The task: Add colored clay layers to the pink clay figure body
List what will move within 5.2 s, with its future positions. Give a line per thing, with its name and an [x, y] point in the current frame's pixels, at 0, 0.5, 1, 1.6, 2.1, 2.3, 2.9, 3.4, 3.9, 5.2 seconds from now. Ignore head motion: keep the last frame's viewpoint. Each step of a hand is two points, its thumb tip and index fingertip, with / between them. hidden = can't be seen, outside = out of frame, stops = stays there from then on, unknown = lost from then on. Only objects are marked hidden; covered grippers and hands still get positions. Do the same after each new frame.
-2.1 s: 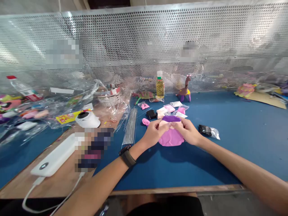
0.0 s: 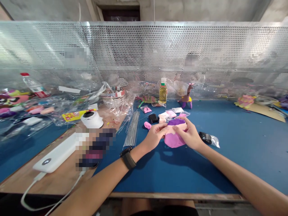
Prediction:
pink clay figure with cream and purple layers: [175, 134] [175, 135] [174, 136] [171, 136] [171, 137] [172, 138] [170, 137] [169, 135] [167, 135] [164, 131]
left hand: [172, 127]/[173, 129] [175, 130]/[175, 131] [177, 132]/[172, 135] [173, 128]/[167, 135] [174, 132]/[169, 136] [174, 132]/[171, 134] [171, 125]/[171, 133] [169, 124]/[168, 131] [171, 129]/[171, 129] unknown
right hand: [173, 126]/[175, 120] [177, 126]/[174, 121] [178, 123]/[174, 121] [176, 123]/[181, 132] [177, 123]/[175, 128] [175, 125]/[172, 125] [174, 125]/[170, 125] [176, 123]/[183, 133] [175, 124]/[179, 133] [170, 131]/[172, 121]

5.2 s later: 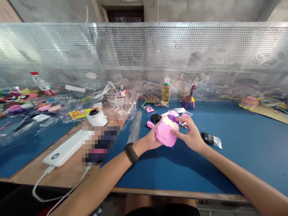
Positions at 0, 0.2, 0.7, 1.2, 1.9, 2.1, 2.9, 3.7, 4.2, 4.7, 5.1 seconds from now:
pink clay figure with cream and purple layers: [167, 130] [168, 130] [177, 123] [178, 123] [178, 126] [179, 127] [178, 137] [179, 134] [180, 137] stops
right hand: [173, 131]/[175, 121] [175, 126]/[176, 121] [185, 116]/[184, 122] [185, 116]/[184, 122] [186, 116]/[183, 122] [186, 116]/[182, 122] [180, 121]/[178, 127] [182, 119]/[179, 124] [181, 120]/[179, 125] stops

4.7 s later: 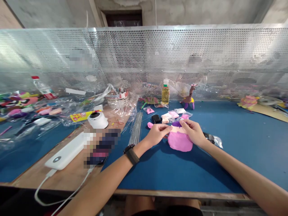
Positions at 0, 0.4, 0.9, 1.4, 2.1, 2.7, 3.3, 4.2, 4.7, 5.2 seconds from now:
pink clay figure with cream and purple layers: [180, 137] [179, 139] [179, 139] [179, 140] [179, 142] stops
left hand: [174, 128]/[173, 132] [174, 127]/[174, 132] [176, 129]/[174, 135] [175, 128]/[172, 133] [177, 129]/[173, 135] [178, 131]/[177, 135] [179, 131]/[175, 136] [179, 134]/[173, 136] stops
right hand: [181, 121]/[180, 128] [179, 122]/[179, 128] [179, 122]/[178, 129] [178, 123]/[178, 130] [177, 125]/[176, 130] [177, 125]/[175, 130] stops

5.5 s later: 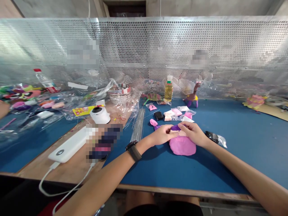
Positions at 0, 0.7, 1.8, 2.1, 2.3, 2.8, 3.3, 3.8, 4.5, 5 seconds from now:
pink clay figure with cream and purple layers: [182, 142] [181, 141] [175, 129] [177, 126] [177, 127] [178, 128] [178, 123] [178, 118] [170, 112] [172, 112]
left hand: [182, 134]/[173, 135] [179, 129]/[173, 134] [174, 121]/[175, 119] [177, 123]/[175, 125] [177, 124]/[175, 125] [178, 126]/[176, 126] [175, 121]/[176, 123] [176, 123]/[176, 123] [166, 114]/[167, 116] [170, 119]/[168, 115]
right hand: [178, 125]/[178, 130] [179, 124]/[177, 129] [178, 126]/[180, 131] [180, 123]/[183, 130] [181, 122]/[184, 130] [181, 122]/[184, 129] [184, 118]/[183, 127] [186, 116]/[183, 121] [183, 119]/[182, 117] [181, 120]/[180, 123]

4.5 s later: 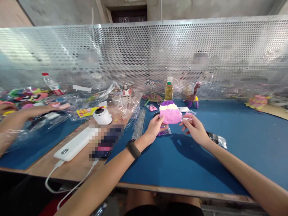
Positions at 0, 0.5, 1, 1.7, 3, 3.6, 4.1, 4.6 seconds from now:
pink clay figure with cream and purple layers: [170, 113] [171, 113] [175, 118] [172, 118] [180, 119] [178, 121] [176, 119] [177, 127]
left hand: [166, 115]/[167, 117] [170, 119]/[168, 116] [175, 125]/[170, 119] [174, 124]/[169, 118] [170, 118]/[167, 116] [172, 120]/[172, 121] [170, 118]/[170, 118] [174, 121]/[173, 121]
right hand: [182, 119]/[182, 118] [181, 121]/[179, 124] [179, 124]/[178, 123] [174, 130]/[176, 125] [182, 124]/[180, 126] [179, 123]/[180, 120] [186, 117]/[184, 118] [186, 118]/[185, 124]

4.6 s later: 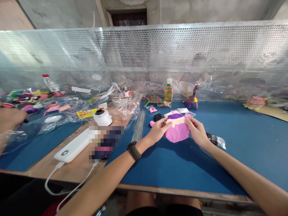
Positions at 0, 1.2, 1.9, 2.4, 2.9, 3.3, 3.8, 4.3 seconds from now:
pink clay figure with cream and purple layers: [177, 128] [187, 123] [186, 122] [178, 135] [175, 140] [175, 143] stops
clear packet of cream clay: hidden [169, 118] [170, 116] [161, 112] [165, 119] [169, 121] [170, 125] [170, 131]
left hand: [173, 122]/[172, 123] [162, 125]/[163, 120] [169, 123]/[170, 120] [160, 114]/[157, 110] [164, 122]/[164, 121] [166, 124]/[168, 125] [167, 129]/[166, 133] [168, 132]/[164, 136]
right hand: [185, 119]/[184, 125] [190, 117]/[179, 118] [189, 118]/[185, 118] [177, 132]/[174, 131] [180, 135]/[177, 134] [178, 127]/[176, 125] [178, 127]/[177, 126] [174, 133]/[169, 132]

